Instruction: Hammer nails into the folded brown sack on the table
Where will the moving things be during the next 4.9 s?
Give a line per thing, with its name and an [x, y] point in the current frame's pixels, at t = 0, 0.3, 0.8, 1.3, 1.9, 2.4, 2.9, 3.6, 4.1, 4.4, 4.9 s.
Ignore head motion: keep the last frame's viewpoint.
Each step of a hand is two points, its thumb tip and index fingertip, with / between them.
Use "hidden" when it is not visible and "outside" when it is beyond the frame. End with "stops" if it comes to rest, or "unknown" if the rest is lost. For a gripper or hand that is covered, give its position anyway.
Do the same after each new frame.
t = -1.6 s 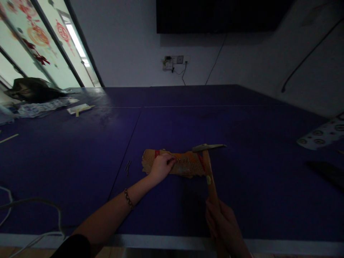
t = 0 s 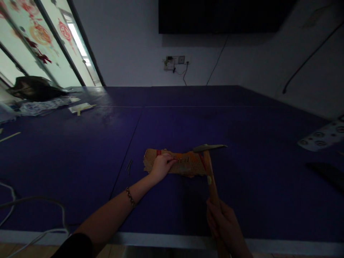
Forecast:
wooden-handled hammer: [211, 181] [211, 180] [211, 180] [211, 180] [193, 181] [190, 181] [189, 183] [188, 184] [193, 184] [219, 181] [218, 179]
left hand: [176, 161]/[176, 164] [175, 162]/[175, 165] [175, 161]/[176, 162] [176, 162]/[178, 164] [177, 162]/[177, 165] [177, 161]/[176, 166] [176, 162]/[177, 165] [176, 164]/[176, 166] [175, 164]/[176, 167] [176, 165]/[178, 159] [164, 160]/[163, 153]
right hand: [206, 200]/[208, 213] [206, 200]/[209, 214] [206, 200]/[208, 214] [205, 200]/[207, 212] [193, 208]/[196, 223] [190, 210]/[193, 222] [189, 215]/[192, 225] [191, 215]/[191, 226] [193, 217]/[196, 230] [211, 203]/[212, 214] [211, 198]/[214, 213]

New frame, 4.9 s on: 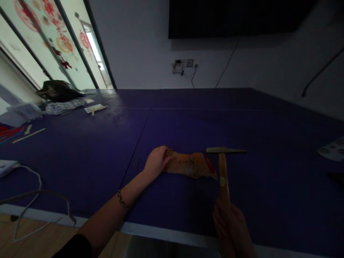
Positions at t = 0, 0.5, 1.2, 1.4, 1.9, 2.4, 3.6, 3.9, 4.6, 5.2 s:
wooden-handled hammer: [224, 182] [219, 182] [218, 182] [218, 181] [214, 182] [214, 182] [215, 182] [214, 182] [214, 183] [207, 183]
small dark nail: [135, 163] [135, 162] [137, 162] [147, 163] [174, 155] [177, 160] [178, 162] stops
left hand: [170, 160]/[168, 153] [135, 168]/[132, 169] [138, 166]/[137, 169] [149, 162]/[147, 162] [177, 158]/[176, 160] [176, 161]/[176, 161] [176, 164]/[175, 164] [175, 164]/[176, 163] [178, 163]/[177, 164] [179, 163]/[178, 164]
right hand: [215, 200]/[218, 215] [212, 200]/[215, 217] [211, 200]/[213, 216] [211, 200]/[213, 215] [209, 200]/[211, 214] [208, 201]/[210, 212] [209, 201]/[210, 214] [208, 201]/[210, 214] [208, 202]/[210, 215] [201, 205]/[203, 219]

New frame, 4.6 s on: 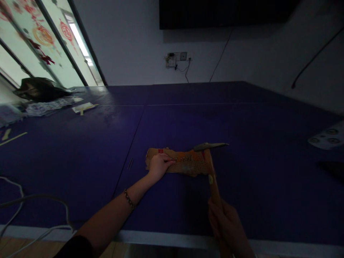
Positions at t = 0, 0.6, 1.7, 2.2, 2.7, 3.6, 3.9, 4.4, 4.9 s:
wooden-handled hammer: [213, 180] [206, 181] [191, 183] [190, 183] [192, 183] [190, 184] [197, 182] [194, 182] [205, 182]
right hand: [207, 200]/[210, 212] [200, 205]/[203, 219] [191, 213]/[192, 223] [192, 211]/[192, 222] [194, 212]/[195, 224] [193, 212]/[193, 223] [196, 213]/[197, 224] [195, 213]/[196, 225] [203, 213]/[205, 227]

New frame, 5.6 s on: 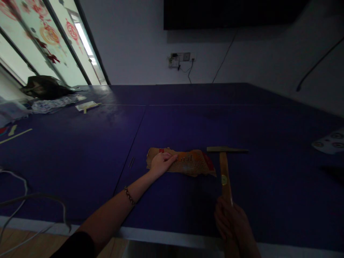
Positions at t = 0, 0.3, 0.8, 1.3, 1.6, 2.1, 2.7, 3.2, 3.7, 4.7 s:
wooden-handled hammer: [225, 181] [223, 180] [223, 179] [222, 178] [222, 179] [222, 178] [223, 177] [225, 178] [218, 180] [219, 180]
small dark nail: [131, 163] [131, 163] [131, 163] [133, 161] [133, 162] [136, 163] [144, 164] [151, 164] [166, 159] [171, 159]
left hand: [176, 156]/[176, 163] [176, 157]/[175, 163] [169, 150]/[172, 156] [133, 161]/[134, 162] [133, 163]/[134, 162] [133, 166]/[135, 166] [144, 162]/[146, 163] [149, 168]/[151, 168] [165, 161]/[164, 161] [171, 161]/[174, 160]
right hand: [219, 197]/[221, 217] [218, 198]/[220, 215] [217, 198]/[220, 214] [217, 198]/[219, 213] [219, 198]/[218, 212] [217, 197]/[218, 212] [219, 195]/[220, 208] [218, 197]/[218, 211] [211, 202]/[214, 214] [213, 199]/[214, 213]

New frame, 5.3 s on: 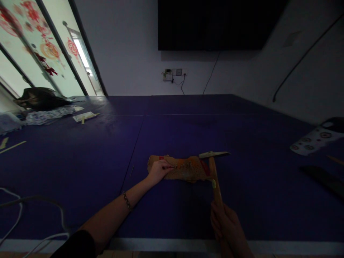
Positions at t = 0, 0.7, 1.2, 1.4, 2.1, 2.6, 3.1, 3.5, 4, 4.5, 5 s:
wooden-handled hammer: [216, 184] [216, 184] [216, 184] [216, 184] [215, 184] [215, 185] [215, 185] [215, 184] [215, 184] [215, 184] [189, 187]
right hand: [211, 202]/[214, 218] [211, 202]/[214, 218] [211, 202]/[214, 218] [211, 202]/[214, 218] [211, 203]/[213, 217] [210, 202]/[214, 219] [210, 203]/[214, 217] [210, 202]/[213, 217] [210, 203]/[214, 218] [211, 203]/[214, 219] [191, 220]/[194, 232]

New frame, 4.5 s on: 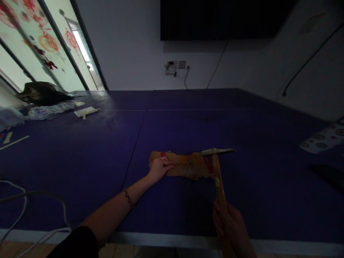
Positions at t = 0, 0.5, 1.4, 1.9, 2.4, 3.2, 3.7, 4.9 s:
wooden-handled hammer: [219, 182] [191, 185] [186, 186] [187, 185] [187, 185] [189, 187] [188, 187] [222, 183]
left hand: [174, 167]/[175, 165] [175, 166]/[175, 167] [175, 167]/[174, 169] [174, 166]/[173, 168] [175, 166]/[174, 169] [175, 166]/[172, 171] [175, 167]/[173, 170] [159, 148]/[161, 150]
right hand: [213, 201]/[216, 216] [193, 218]/[196, 230] [186, 216]/[189, 226] [187, 217]/[189, 227] [189, 219]/[191, 230] [188, 219]/[188, 227] [188, 219]/[188, 223] [214, 200]/[216, 216]

